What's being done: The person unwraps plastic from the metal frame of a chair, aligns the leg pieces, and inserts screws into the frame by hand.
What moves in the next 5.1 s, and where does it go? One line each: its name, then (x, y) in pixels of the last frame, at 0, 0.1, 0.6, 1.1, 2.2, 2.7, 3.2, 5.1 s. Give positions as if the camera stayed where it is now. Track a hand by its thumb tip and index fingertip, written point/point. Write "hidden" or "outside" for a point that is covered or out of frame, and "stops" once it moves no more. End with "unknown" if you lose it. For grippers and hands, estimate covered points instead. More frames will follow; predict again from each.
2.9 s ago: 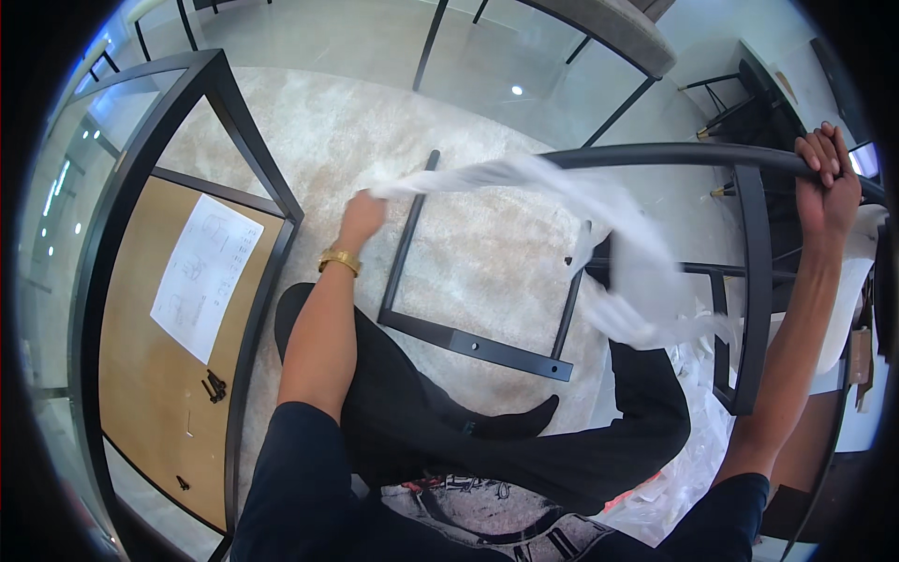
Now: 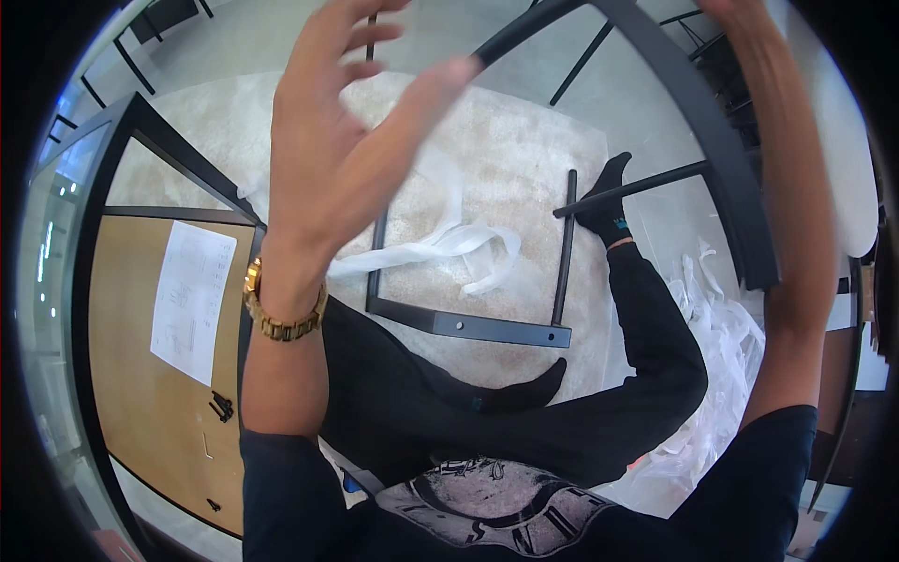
black chair frame with white backrest: (688, 98) (674, 117) (544, 239) (571, 235) (591, 201) (587, 134) (613, 163) (621, 171)
white plastic wrapping strip: (442, 246) (442, 246) (442, 246) (442, 246) (681, 255) hidden hidden hidden
left hand: (472, 87)/(418, 4) (635, 118)/outside (559, 232)/(437, 144) (550, 217)/(462, 118) (507, 151)/(479, 106) (562, 91)/(465, 81) (596, 123)/(496, 124) (602, 138)/(517, 128)

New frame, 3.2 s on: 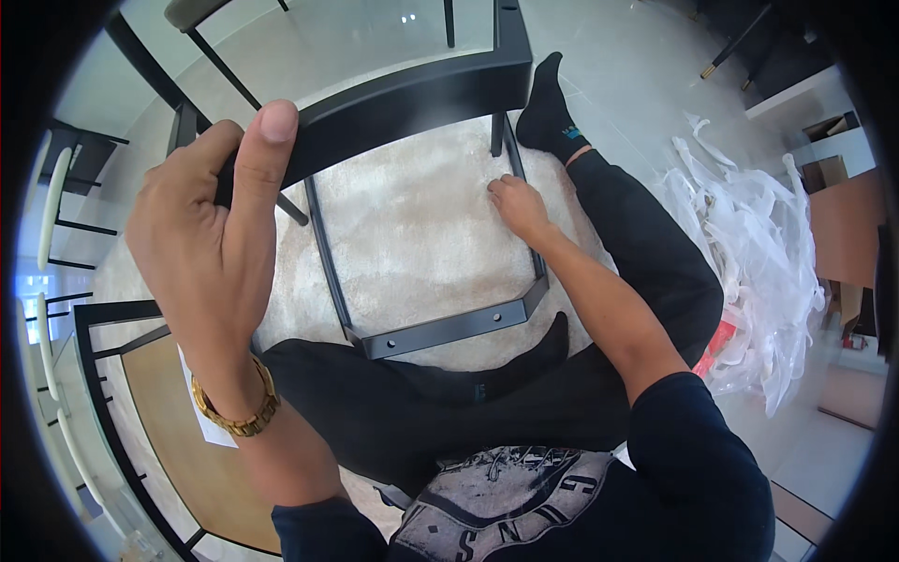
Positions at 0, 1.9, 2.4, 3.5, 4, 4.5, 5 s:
black chair frame with white backrest: (400, 105) (420, 107) (373, 102) (378, 104) (376, 90) (377, 107) (339, 186)
left hand: (297, 101)/(233, 185) (334, 102)/(255, 168) (310, 84)/(251, 154) (238, 95)/(237, 165) (243, 87)/(235, 171) (253, 110)/(241, 183) (297, 145)/(283, 198)
right hand: (498, 193)/(498, 193) (762, 209)/(761, 206) (367, 209)/(361, 202) (352, 214)/(350, 216) (488, 174)/(485, 174) (609, 148)/(612, 145) (809, 304)/(811, 305)

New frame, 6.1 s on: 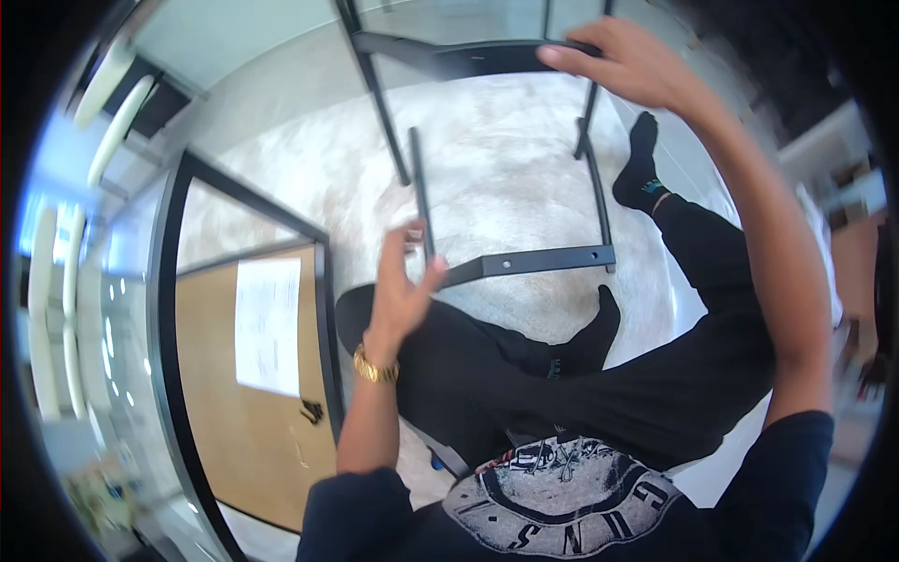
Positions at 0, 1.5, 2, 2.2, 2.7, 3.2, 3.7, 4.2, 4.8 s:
black chair frame with white backrest: (506, 58) (507, 45) (500, 52) (508, 47) (491, 58) (500, 42) (475, 52) (488, 60) (492, 44)
black U-shaped chair leg piece: (527, 261) (638, 231) (536, 93) (524, 71) (497, 86) (494, 74) (473, 87) (484, 87) (497, 72)
left hand: (454, 261)/(422, 218) (566, 244)/(537, 204) (416, 89)/(417, 138) (415, 64)/(410, 123) (433, 70)/(425, 127) (446, 82)/(434, 107) (434, 111)/(427, 97) (275, 239)/(249, 215) (449, 488)/(433, 478)
right hand: (549, 55)/(592, 57) (490, 51)/(510, 48) (494, 19)/(499, 34) (495, 17)/(500, 34) (531, 105)/(544, 55) (531, 59)/(555, 37) (506, 93)/(538, 53) (555, 79)/(532, 55) (572, 70)/(549, 38)

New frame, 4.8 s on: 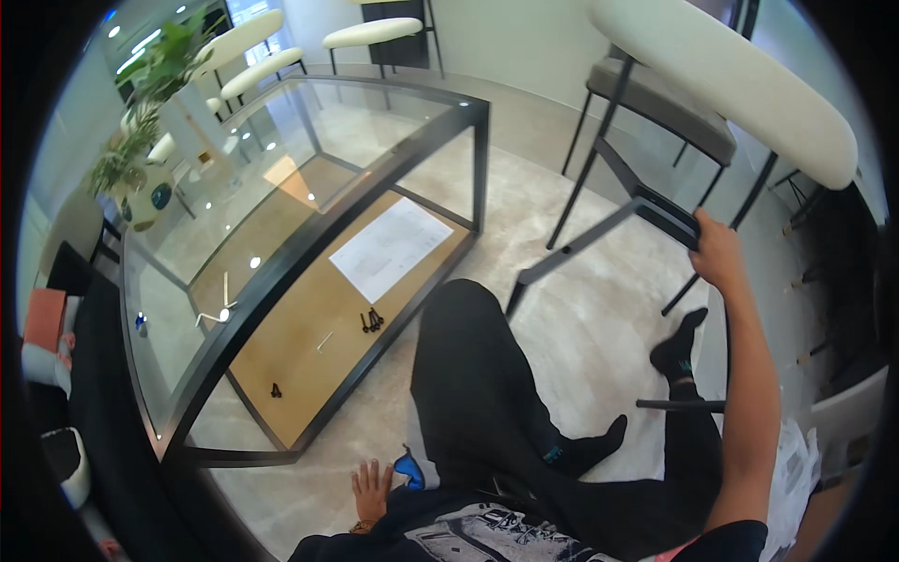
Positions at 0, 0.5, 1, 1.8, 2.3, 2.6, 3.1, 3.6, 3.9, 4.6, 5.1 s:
black chair frame with white backrest: (671, 205) (679, 204) (673, 206) (669, 197) (656, 195) (658, 199) (659, 201) (670, 207) (665, 209) (667, 212) (666, 220)
black U-shaped chair leg piece: (664, 222) (673, 219) (666, 219) (659, 210) (645, 207) (649, 213) (651, 215) (662, 223) (659, 225) (660, 232) (653, 237)
left hand: (390, 484)/(388, 465) (401, 491)/(395, 469) (388, 491)/(382, 470) (381, 476)/(383, 454) (371, 475)/(369, 457) (307, 402)/(302, 377) (519, 321)/(495, 271) (532, 285)/(515, 310) (529, 294)/(506, 324) (527, 314)/(497, 343) (510, 307)/(494, 341)
right hand: (701, 245)/(700, 220) (702, 246)/(704, 220) (701, 249)/(703, 224) (695, 237)/(693, 212) (685, 227)/(679, 208) (681, 228)/(673, 214) (689, 235)/(681, 219) (698, 245)/(696, 226) (693, 250)/(693, 228) (680, 266)/(686, 235) (672, 268)/(682, 244)

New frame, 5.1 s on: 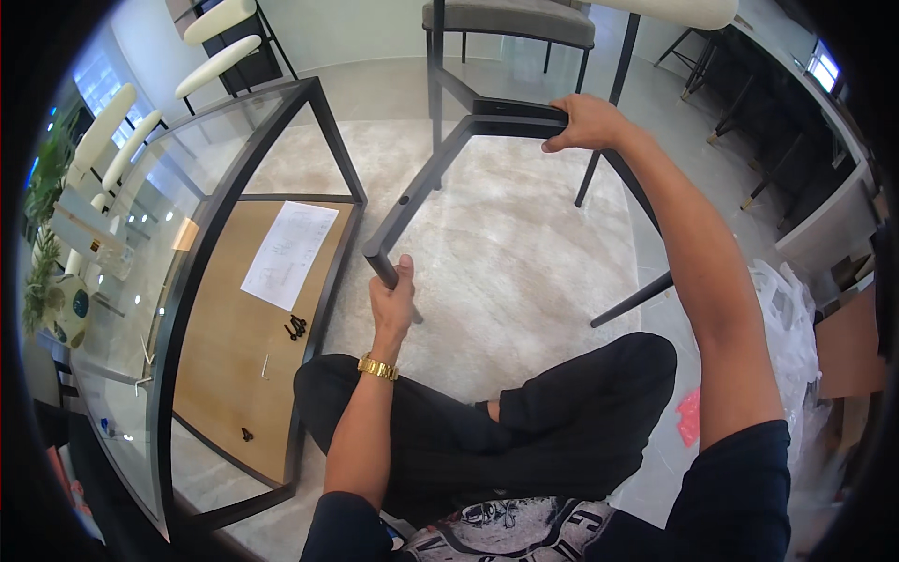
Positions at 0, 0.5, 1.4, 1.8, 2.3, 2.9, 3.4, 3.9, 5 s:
black chair frame with white backrest: (527, 108) (522, 124) (523, 133) (524, 143) (522, 139) (529, 141) (543, 128) (538, 127) (526, 134)
black U-shaped chair leg piece: (517, 128) (513, 142) (516, 155) (516, 162) (515, 154) (523, 153) (540, 142) (536, 139) (523, 145)
left hand: (403, 254)/(405, 293) (393, 265)/(391, 307) (410, 278)/(400, 321) (412, 282)/(404, 326) (407, 282)/(400, 323) (421, 298)/(413, 301) (310, 331)/(302, 315) (256, 433)/(247, 424) (355, 510)/(363, 509)
right hand: (552, 150)/(556, 125) (544, 164)/(560, 141) (556, 168)/(557, 138) (561, 171)/(555, 153) (560, 170)/(552, 153) (566, 168)/(559, 157) (582, 157)/(569, 131) (576, 153)/(561, 131) (570, 151)/(556, 127)

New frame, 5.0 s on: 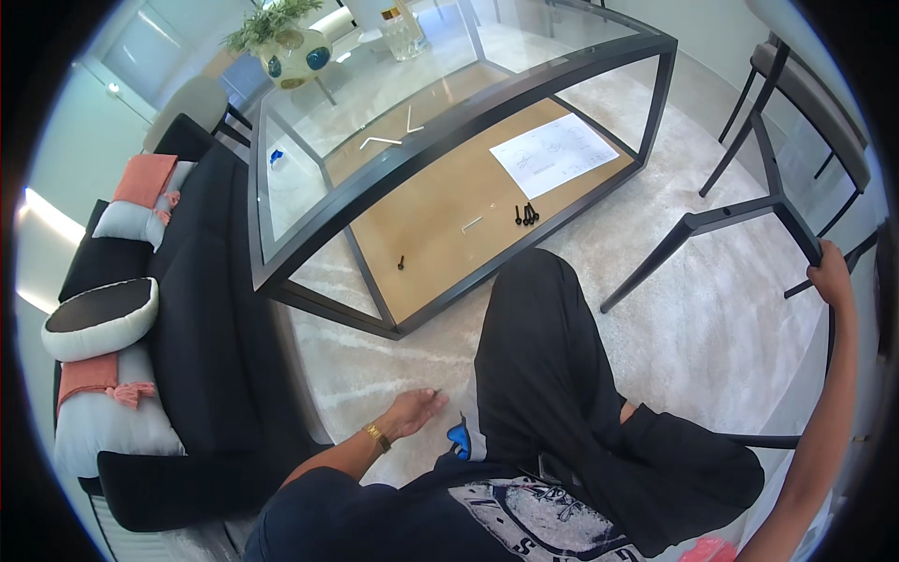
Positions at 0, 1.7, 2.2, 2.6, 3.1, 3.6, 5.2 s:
black chair frame with white backrest: (802, 225) (799, 233) (807, 234) (805, 233) (803, 233) (808, 237) (816, 245)
black U-shaped chair leg piece: (795, 232) (791, 239) (800, 242) (799, 242) (796, 240) (801, 244) (810, 255)
left hand: (432, 386)/(439, 390) (791, 247)/(794, 248) (799, 194)/(808, 214) (796, 190)/(811, 210) (796, 189)/(808, 202) (797, 190)/(809, 197) (801, 197)/(800, 209)
right hand: (821, 270)/(823, 241) (813, 279)/(813, 265) (808, 259)/(818, 247) (807, 222)/(809, 215) (806, 212)/(808, 212) (812, 209)/(810, 201) (833, 297)/(834, 297)

